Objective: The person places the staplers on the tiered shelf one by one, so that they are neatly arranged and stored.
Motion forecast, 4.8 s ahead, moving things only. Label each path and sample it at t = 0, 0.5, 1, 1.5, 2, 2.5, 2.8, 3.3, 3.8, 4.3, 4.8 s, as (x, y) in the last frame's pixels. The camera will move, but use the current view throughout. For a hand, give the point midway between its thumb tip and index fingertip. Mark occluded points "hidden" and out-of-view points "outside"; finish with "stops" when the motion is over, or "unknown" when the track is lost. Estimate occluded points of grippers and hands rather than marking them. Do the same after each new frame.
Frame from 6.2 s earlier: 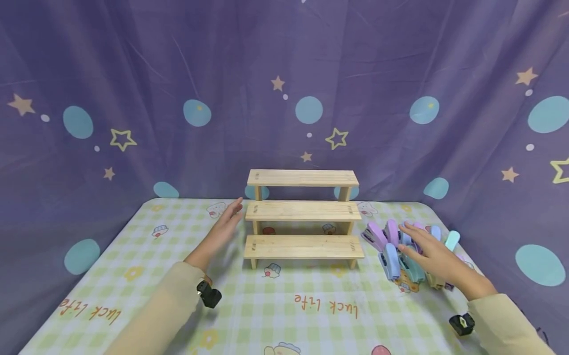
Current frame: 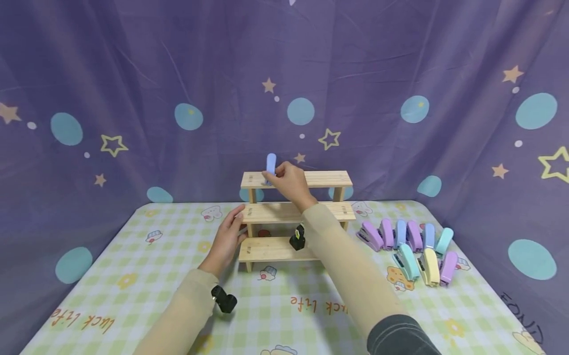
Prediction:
mint green stapler: (406, 263) (406, 263) (406, 263) (406, 263) (406, 263) (406, 263) (406, 263) (403, 262) (402, 263) (401, 265) (399, 250)
right hand: (263, 174) (265, 171) (286, 178) (328, 199) (369, 222) (399, 244) (402, 252) (402, 259) (398, 273) (401, 275) (400, 258)

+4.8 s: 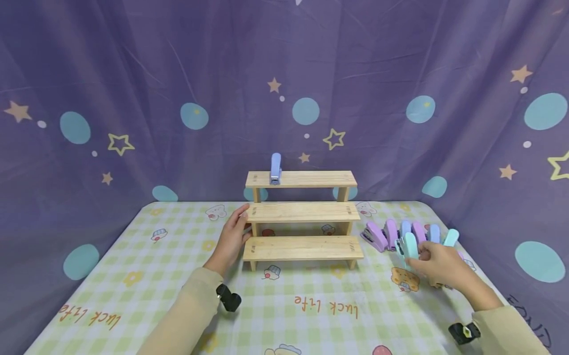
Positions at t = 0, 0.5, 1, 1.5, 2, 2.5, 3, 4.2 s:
mint green stapler: (408, 249) (399, 227) (366, 205) (335, 186) (317, 172) (308, 167) (304, 169) (302, 167)
right hand: (405, 259) (393, 233) (361, 214) (330, 196) (311, 181) (301, 176) (297, 175) (294, 174)

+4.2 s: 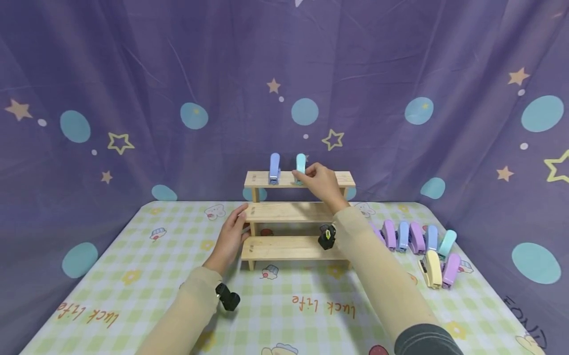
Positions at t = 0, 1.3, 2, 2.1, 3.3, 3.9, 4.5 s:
right hand: (292, 174) (338, 202) (402, 236) (413, 241) (422, 270) (420, 278) (419, 276)

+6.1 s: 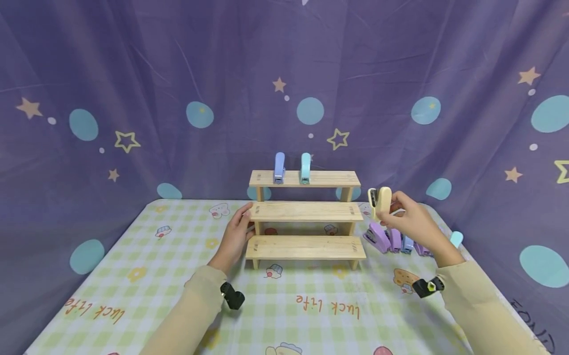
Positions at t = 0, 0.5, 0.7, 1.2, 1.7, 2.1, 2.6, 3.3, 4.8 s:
pale yellow stapler: (380, 203) (360, 185) (353, 179) (340, 167) (335, 167) stops
right hand: (374, 211) (351, 192) (344, 185) (334, 174) (328, 173) (326, 172) (329, 171) (361, 199) (372, 242)

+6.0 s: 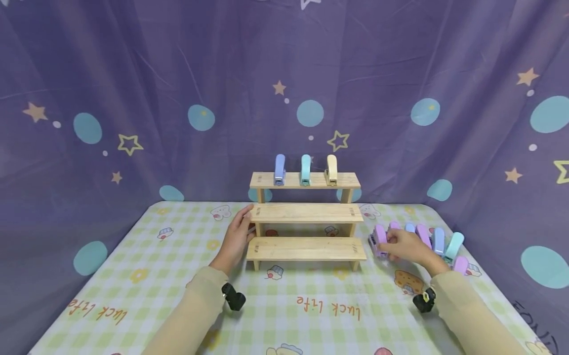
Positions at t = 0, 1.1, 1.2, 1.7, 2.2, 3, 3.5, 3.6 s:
lilac purple stapler: (379, 241) (359, 208) (352, 209) (311, 208) (285, 204) (268, 202) stops
right hand: (375, 247) (355, 216) (348, 216) (308, 215) (280, 212) (261, 208) stops

